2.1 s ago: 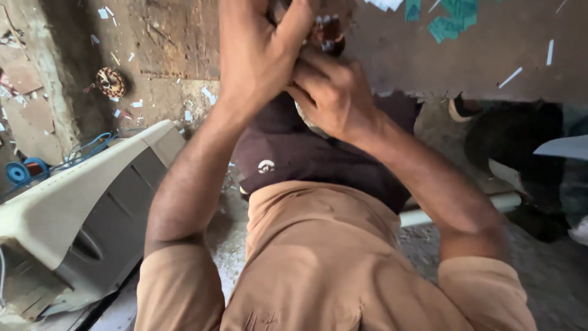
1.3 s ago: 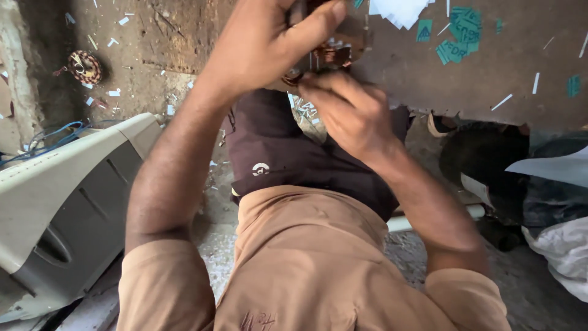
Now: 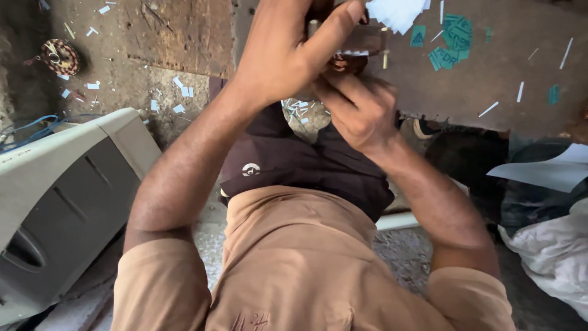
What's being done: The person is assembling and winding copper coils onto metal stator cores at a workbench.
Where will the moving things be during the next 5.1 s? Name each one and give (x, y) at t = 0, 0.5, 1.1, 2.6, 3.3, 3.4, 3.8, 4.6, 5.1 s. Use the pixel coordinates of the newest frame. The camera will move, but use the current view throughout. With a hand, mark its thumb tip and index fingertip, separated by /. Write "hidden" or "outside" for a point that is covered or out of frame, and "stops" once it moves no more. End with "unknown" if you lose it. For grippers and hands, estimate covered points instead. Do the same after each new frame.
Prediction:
stator with copper windings: (347, 41) (355, 40) (358, 32) (347, 25) (339, 26) (346, 35) (333, 43) (339, 42) (349, 39)
left hand: (349, 9)/(337, 6) (365, 12)/(348, 7) outside outside outside (343, 6)/outside (330, 110)/(314, 64) (327, 95)/(309, 67) (318, 41)/outside
right hand: (326, 84)/(318, 72) (312, 93)/(314, 81) (311, 76)/(326, 70) (316, 78)/(314, 71) (343, 95)/(346, 73) (330, 95)/(343, 63) (327, 97)/(343, 75) (335, 94)/(349, 75) (422, 34)/outside

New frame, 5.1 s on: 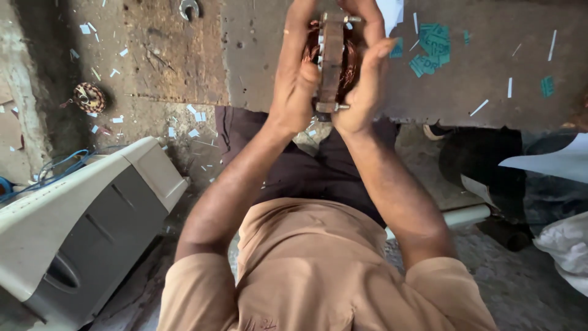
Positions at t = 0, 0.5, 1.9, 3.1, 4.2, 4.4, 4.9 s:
stator with copper windings: (331, 63) (329, 65) (324, 81) outside outside stops
grey stator core with white slot liners: hidden hidden hidden hidden (533, 16) (516, 38) (328, 86)
left hand: (300, 70)/outside (310, 116)/(301, 89) (306, 71)/(299, 81) (274, 30)/(262, 49) (284, 35)/(271, 46) (284, 36)/(271, 46) (292, 81)/(289, 55)
right hand: (398, 54)/(361, 3) (345, 109)/(350, 90) (349, 95)/(348, 63) outside outside/(551, 33) (531, 22)/(548, 48) (368, 77)/(376, 46)

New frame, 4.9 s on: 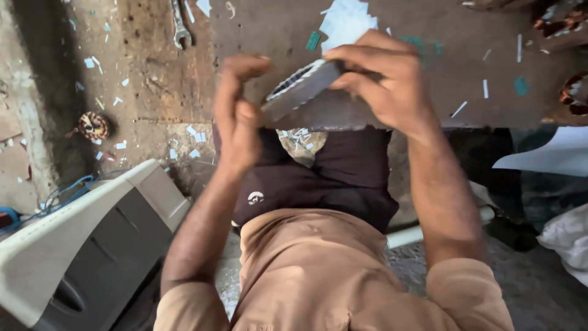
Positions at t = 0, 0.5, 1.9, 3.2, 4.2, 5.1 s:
grey stator core with white slot liners: (300, 89) (290, 89) (280, 85) stops
copper wire coil loop: hidden hidden hidden (344, 172) (318, 127) (361, 139)
left hand: (264, 88)/(262, 66) (294, 106)/(279, 85) unknown
right hand: (336, 78)/(339, 50) (357, 71)/(351, 60) (466, 100)/(470, 73) (428, 181)/(410, 182) (298, 169)/(304, 147) (337, 153)/(342, 146)

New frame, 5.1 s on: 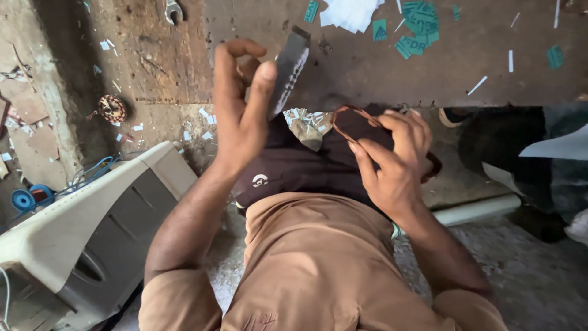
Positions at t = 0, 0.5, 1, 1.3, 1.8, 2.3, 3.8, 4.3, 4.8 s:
grey stator core with white slot liners: (288, 70) (289, 79) (285, 80) (285, 80) (289, 79) (286, 85) (294, 81) stops
copper wire coil loop: (381, 133) (325, 86) (315, 79) (306, 90) (307, 93) (311, 100) (322, 95) stops
green insulation paper piece: (379, 29) (379, 29) (379, 29) (379, 29) (379, 29) (379, 29) (330, 157) (332, 96) (313, 83)
left hand: (267, 67)/(260, 57) (275, 82)/(275, 77) (267, 75)/(262, 69) (269, 76)/(264, 61) (271, 73)/(278, 61) (269, 71)/(279, 64) (324, 165)/(325, 148) (256, 108)/(256, 103) (280, 65)/(278, 54)
right hand: (354, 146)/(361, 139) (298, 106)/(305, 96) (298, 106)/(303, 97) (312, 89)/(313, 74) (316, 90)/(315, 81) (319, 91)/(316, 82) (337, 163)/(343, 150) (334, 117)/(340, 109) (314, 88)/(319, 80)

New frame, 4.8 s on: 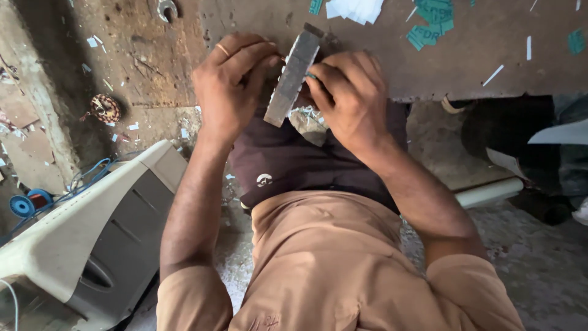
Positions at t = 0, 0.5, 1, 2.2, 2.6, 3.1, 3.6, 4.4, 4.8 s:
copper wire coil loop: (312, 90) (312, 90) (312, 90) (312, 90) (312, 90) (312, 90) (312, 90) (312, 90) (331, 96)
green insulation paper piece: hidden hidden hidden (334, 157) (315, 135) (305, 99) hidden hidden hidden
left hand: (274, 57)/(271, 45) (273, 55)/(270, 45) (268, 54)/(266, 44) (322, 159)/(323, 147) (282, 146)/(281, 142) (266, 91)/(272, 79) (267, 92)/(272, 81) (252, 75)/(252, 58) (264, 65)/(267, 46)
right hand: (311, 80)/(315, 71) (317, 90)/(311, 68) (376, 71)/(374, 56) (335, 162)/(340, 144) (328, 144)/(331, 129) (305, 106)/(310, 96) (303, 108)/(304, 93) (397, 123)/(396, 116) (389, 123)/(385, 122)

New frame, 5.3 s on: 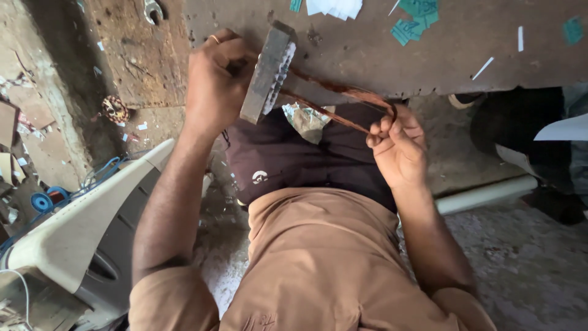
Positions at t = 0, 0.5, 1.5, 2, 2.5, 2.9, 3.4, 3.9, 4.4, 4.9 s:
grey stator core with white slot liners: (268, 73) (270, 54) (270, 54) (270, 54) (270, 54) (273, 74) stops
copper wire coil loop: (323, 99) (383, 128) (346, 99) (342, 76) (341, 64) (325, 71) (310, 70) (303, 71) (301, 68) (296, 64)
left hand: (253, 64)/(255, 56) (423, 105)/(410, 93) (438, 73)/(410, 59) unknown
right hand: (396, 129)/(393, 117) (411, 133)/(408, 116) (373, 119)/(356, 106) (342, 66)/(335, 60) (312, 89)/(310, 82) (296, 102)/(293, 90) (287, 105)/(286, 98) (285, 103)/(288, 96) (287, 105)/(290, 99) (290, 107)/(292, 99)

